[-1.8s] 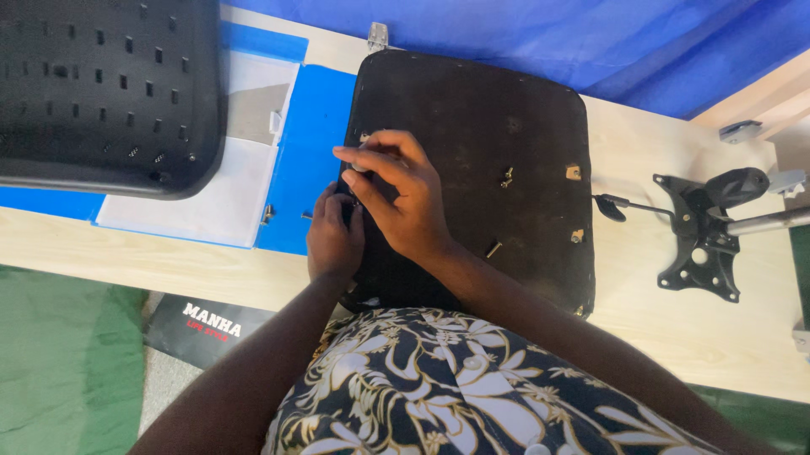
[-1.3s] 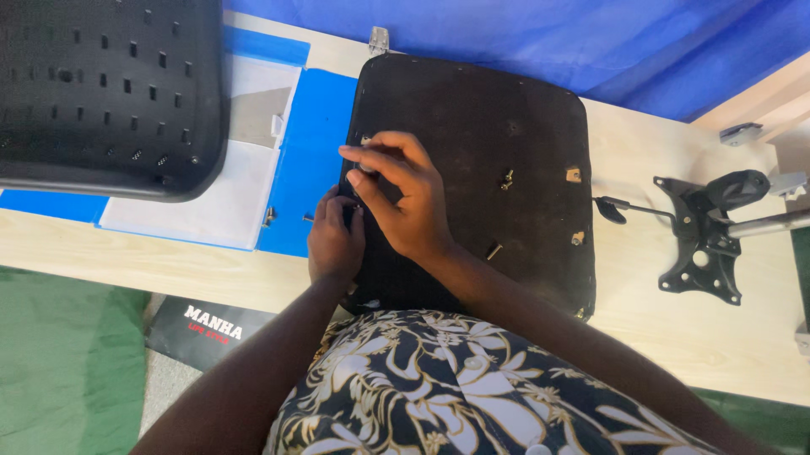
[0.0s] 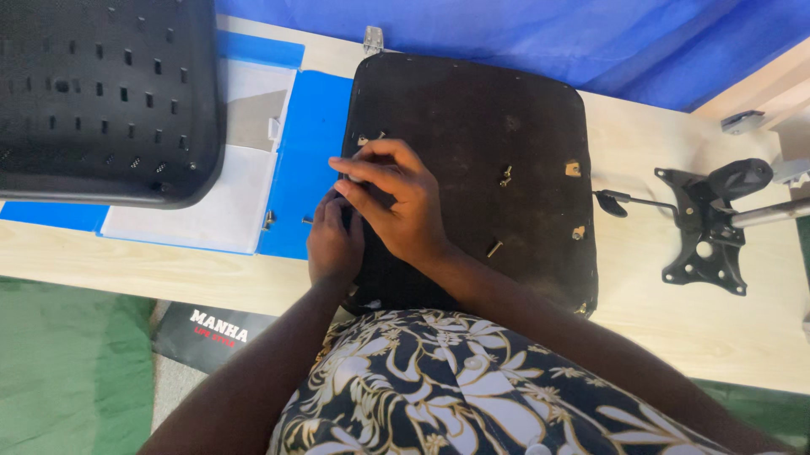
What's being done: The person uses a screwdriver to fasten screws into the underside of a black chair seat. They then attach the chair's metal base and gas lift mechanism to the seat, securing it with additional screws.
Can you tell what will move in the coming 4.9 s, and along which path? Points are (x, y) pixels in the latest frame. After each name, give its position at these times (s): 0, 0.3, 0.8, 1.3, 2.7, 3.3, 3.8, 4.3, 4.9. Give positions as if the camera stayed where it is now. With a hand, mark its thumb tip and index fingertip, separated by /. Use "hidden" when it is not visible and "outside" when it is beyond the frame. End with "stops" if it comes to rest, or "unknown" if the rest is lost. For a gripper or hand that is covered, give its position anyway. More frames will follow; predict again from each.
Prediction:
left hand: (358, 211)/(347, 202) (357, 210)/(348, 203) (357, 213)/(347, 204) (355, 213)/(346, 203) (352, 220)/(326, 180) (354, 219)/(320, 179) (353, 218)/(323, 177) (352, 216)/(330, 181) (351, 214)/(333, 182)
right hand: (342, 182)/(334, 156) (355, 174)/(344, 147) (352, 180)/(344, 154) (350, 184)/(347, 157) (351, 175)/(346, 143) (362, 163)/(353, 133) (361, 164)/(350, 136) (346, 176)/(341, 146) (354, 175)/(340, 147)

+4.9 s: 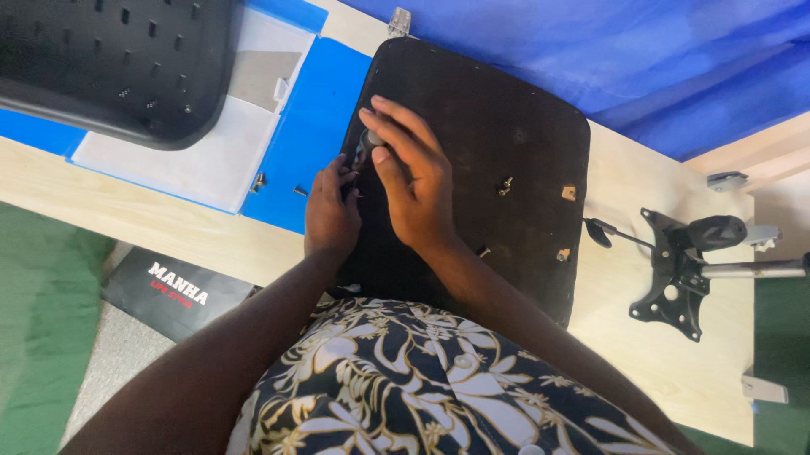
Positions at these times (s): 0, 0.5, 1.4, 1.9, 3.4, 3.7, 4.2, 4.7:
screwdriver with dark red handle: (363, 152) (375, 152) (362, 161) (373, 156) (374, 180) (379, 180) (420, 143) (385, 96)
left hand: (354, 192)/(343, 156) (354, 194)/(345, 158) (354, 194)/(344, 159) (354, 194)/(345, 161) (355, 194)/(345, 160) (355, 195)/(347, 162) (359, 193)/(351, 173) (352, 196)/(346, 192)
right hand: (376, 151)/(368, 119) (392, 144)/(385, 112) (373, 150)/(367, 125) (389, 141)/(383, 117) (385, 187)/(393, 176) (384, 174)/(399, 170) (430, 145)/(447, 169) (387, 122)/(399, 118)

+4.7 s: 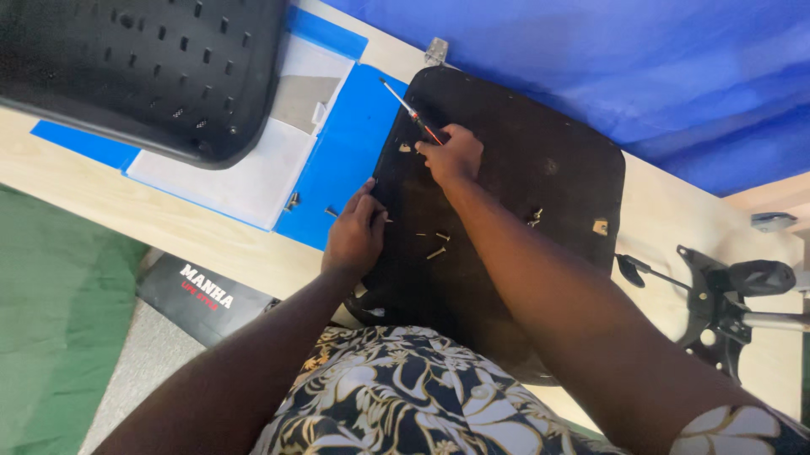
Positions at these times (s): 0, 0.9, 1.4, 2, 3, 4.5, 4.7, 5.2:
screwdriver with dark red handle: (416, 118) (386, 135) (388, 124) (457, 84) (423, 119) (429, 135) (438, 129) (441, 127)
small metal screw: hidden hidden hidden hidden (396, 156) (409, 169) (413, 171) (417, 172)
left hand: (381, 215)/(376, 211) (382, 177)/(376, 166) (400, 157)/(395, 149) (400, 154)/(392, 153) (397, 155)/(392, 151) (417, 169)/(409, 160) (422, 171)/(413, 161) (422, 176)/(413, 163)
right hand: (417, 143)/(429, 140) (403, 149)/(413, 139) (401, 145)/(413, 136) (469, 101)/(490, 81) (439, 94)/(439, 51) (435, 97)/(446, 66) (460, 91)/(461, 58) (462, 103)/(460, 71)

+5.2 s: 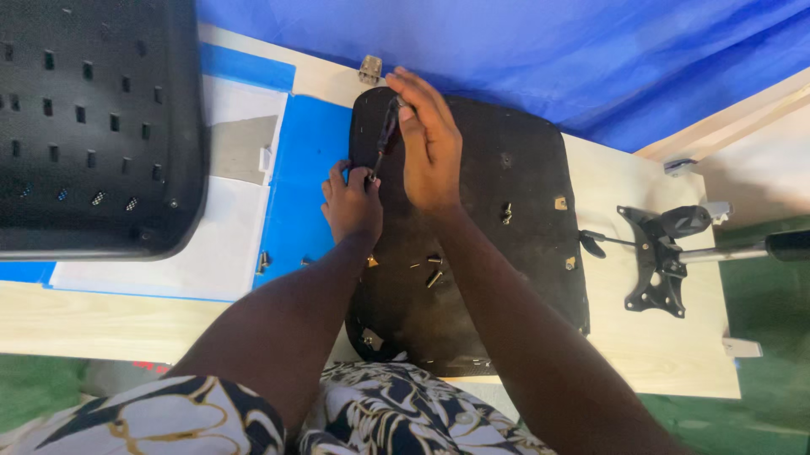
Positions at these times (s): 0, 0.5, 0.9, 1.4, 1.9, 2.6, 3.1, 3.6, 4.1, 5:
screwdriver with dark red handle: (386, 133) (380, 133) (378, 132) (380, 139) stops
right hand: (401, 108)/(394, 79) (390, 115)/(387, 85) (385, 111)/(383, 79) (389, 115)/(383, 89) (385, 124)/(390, 95) (396, 127)/(389, 96) (388, 125)/(387, 97) stops

